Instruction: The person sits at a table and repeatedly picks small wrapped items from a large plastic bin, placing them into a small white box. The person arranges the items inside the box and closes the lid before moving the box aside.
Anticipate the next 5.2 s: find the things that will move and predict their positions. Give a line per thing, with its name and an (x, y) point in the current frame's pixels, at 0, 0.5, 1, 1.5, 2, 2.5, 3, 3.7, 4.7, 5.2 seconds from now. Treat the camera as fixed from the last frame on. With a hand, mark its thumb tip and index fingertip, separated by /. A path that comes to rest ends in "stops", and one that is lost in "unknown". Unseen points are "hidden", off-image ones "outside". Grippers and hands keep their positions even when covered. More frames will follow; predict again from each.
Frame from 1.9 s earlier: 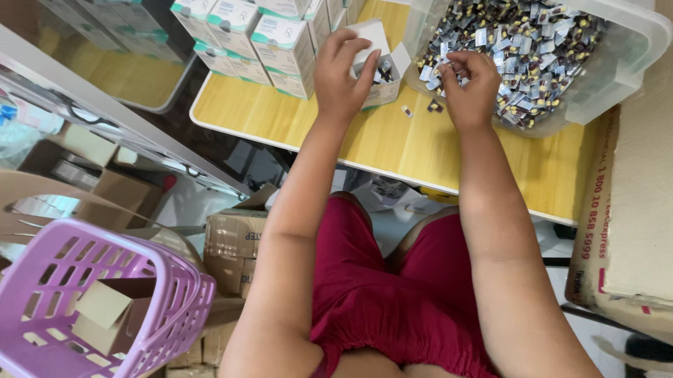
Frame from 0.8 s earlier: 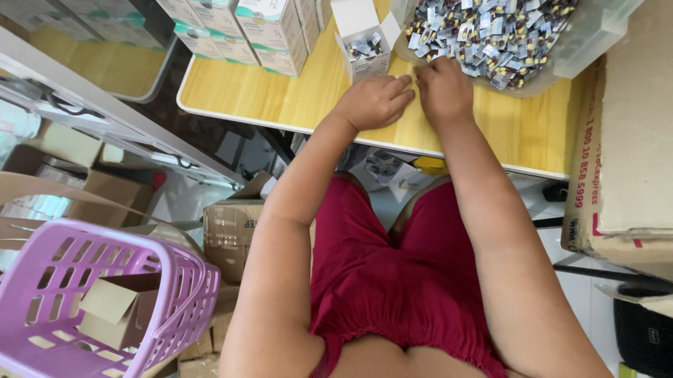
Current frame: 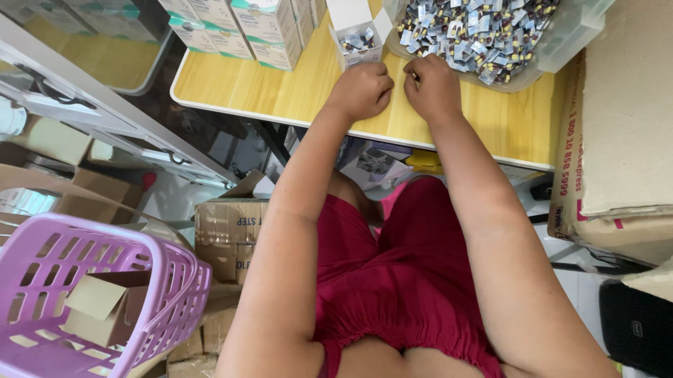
left hand: (389, 91)/(385, 91) (386, 90)/(386, 88) (386, 89)/(388, 85) (386, 85)/(390, 84) (384, 91)/(390, 89) (360, 31)/(364, 19) (352, 44)/(346, 33) (351, 46)/(340, 32) (366, 51)/(362, 45) (371, 41)/(370, 36)
right hand: (408, 78)/(408, 72) (407, 75)/(410, 71) (410, 76)/(414, 73) (410, 73)/(412, 63) (413, 68)/(411, 62) (412, 70)/(410, 67) (411, 72)/(409, 68) (383, 31)/(382, 20) (412, 43)/(413, 38) outside

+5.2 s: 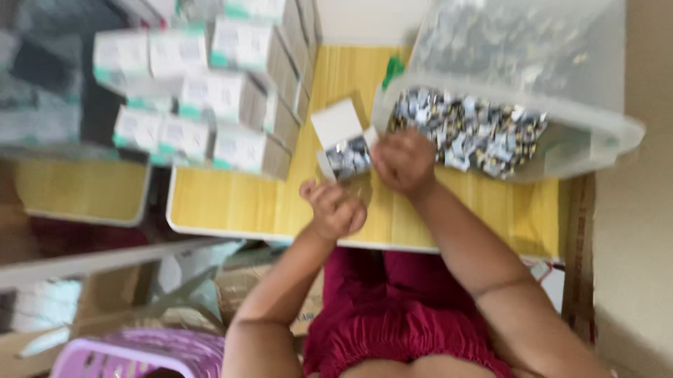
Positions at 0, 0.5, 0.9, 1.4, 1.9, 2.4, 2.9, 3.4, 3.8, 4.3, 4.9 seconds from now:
left hand: (359, 198)/(357, 201) (368, 193)/(361, 190) (377, 185)/(375, 179) (413, 195)/(412, 177) (442, 186)/(454, 171) (444, 166)/(456, 116) (448, 167)/(453, 118) (447, 157)/(449, 119) (444, 154)/(445, 112) (449, 140)/(454, 102) (494, 145)/(494, 106)
right hand: (371, 145)/(379, 150) (427, 127)/(430, 120) (483, 129)/(486, 115) (496, 140)/(499, 126) (506, 137)/(508, 118) (509, 148)/(523, 121) (509, 170)/(509, 151) (508, 158)/(507, 141) (515, 161)/(513, 144) (488, 144)/(501, 112) (484, 127)/(513, 92)

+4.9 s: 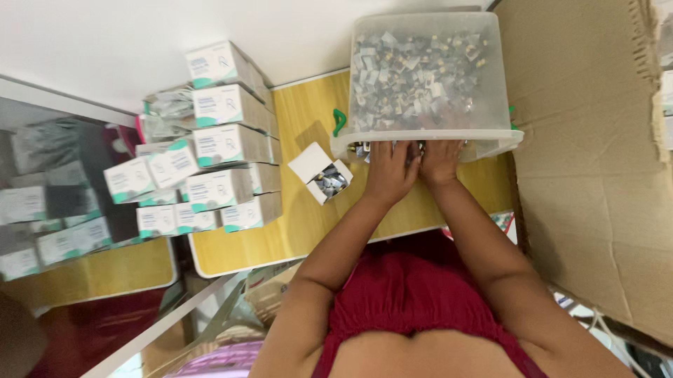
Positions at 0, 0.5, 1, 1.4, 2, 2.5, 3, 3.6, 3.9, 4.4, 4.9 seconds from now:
small white open carton: (327, 180) (327, 180) (327, 180) (327, 180) (327, 180) (327, 180) (338, 185) (339, 189) (338, 199) (342, 203) (343, 223)
foil-wrapped capsule: hidden hidden (428, 178) (428, 178) (441, 172) (439, 181) (440, 181) (351, 192) hidden hidden hidden
left hand: (417, 161)/(408, 137) (407, 166)/(398, 152) (400, 167)/(395, 159) (412, 184)/(415, 178) (425, 192)/(431, 189) (420, 206)/(426, 202) (337, 195)/(321, 189) (346, 208)/(325, 197) (338, 213)/(313, 196) (346, 211)/(318, 196) (390, 225)/(398, 217)
right hand: (413, 140)/(424, 113) (411, 137)/(421, 118) (443, 141)/(433, 136) (447, 160)/(439, 152) (440, 196)/(445, 188) (439, 200)/(440, 198) (441, 199)/(442, 199) (351, 215)/(350, 209) (351, 206)/(360, 184) (386, 185)/(385, 175) (411, 175)/(410, 171)

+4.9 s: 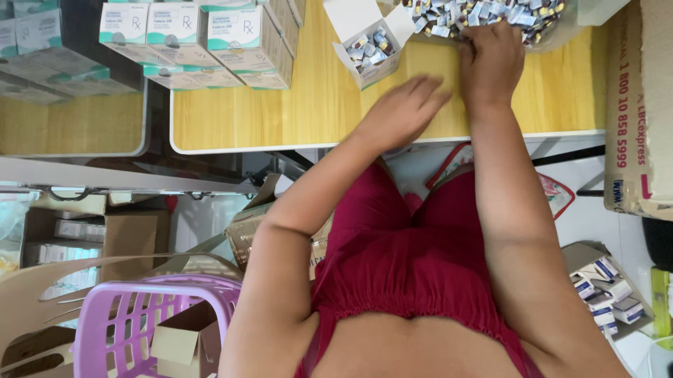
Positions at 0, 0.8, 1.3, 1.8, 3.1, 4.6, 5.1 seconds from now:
left hand: (425, 111)/(439, 94) (440, 57)/(445, 50) (451, 60)/(456, 51) (451, 69)/(454, 54) (418, 67)/(428, 55) (367, 48)/(368, 43) (349, 49)/(345, 40)
right hand: (466, 50)/(466, 38) (450, 28)/(453, 10) (463, 62)/(473, 56) (427, 35)/(431, 32) (446, 70)/(454, 61) (465, 63)/(471, 60) (382, 31)/(395, 22)

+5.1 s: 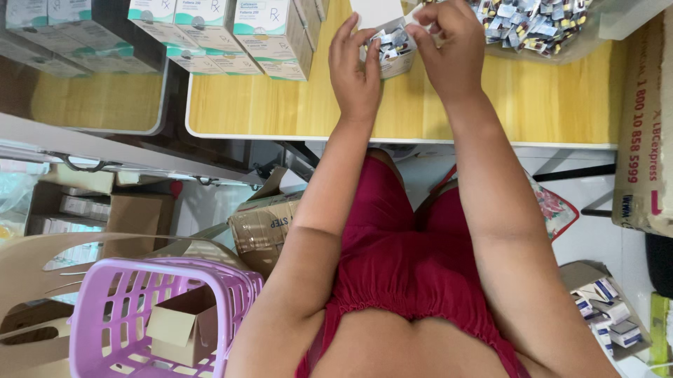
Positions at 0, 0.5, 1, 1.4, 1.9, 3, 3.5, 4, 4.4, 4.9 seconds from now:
left hand: (375, 45)/(371, 35) (440, 87)/(448, 80) (441, 80)/(451, 67) (445, 83)/(451, 71) (408, 52)/(422, 37) (439, 82)/(448, 54) (437, 83)/(448, 61) (442, 90)/(455, 74) (440, 93)/(453, 86) (387, 60)/(389, 53)
right hand: (410, 29)/(423, 22) (455, 58)/(462, 51) (467, 26)/(481, 20) (437, 7)/(444, 8) (521, 30)/(531, 6) (459, 65)/(460, 50) (465, 72)/(465, 63) (474, 63)/(468, 57) (464, 70)/(462, 65) (463, 67)/(463, 64)

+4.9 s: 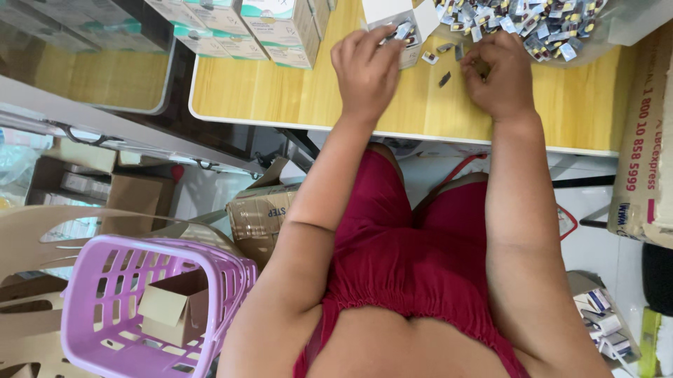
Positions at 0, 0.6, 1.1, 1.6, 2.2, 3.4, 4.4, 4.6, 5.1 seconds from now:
left hand: (398, 54)/(400, 47) (443, 85)/(441, 78) (420, 52)/(415, 43) (433, 84)/(436, 80) (434, 81)/(425, 43) (421, 83)/(426, 74) (427, 95)/(435, 89) (426, 94)/(433, 89) (392, 57)/(374, 42)
right hand: (471, 69)/(471, 66) (436, 28)/(437, 22) (466, 64)/(467, 54) (465, 39)/(469, 39) (467, 57)/(459, 47) (440, 26)/(448, 21) (430, 23)/(439, 1) (475, 36)/(481, 23) (479, 85)/(488, 74)

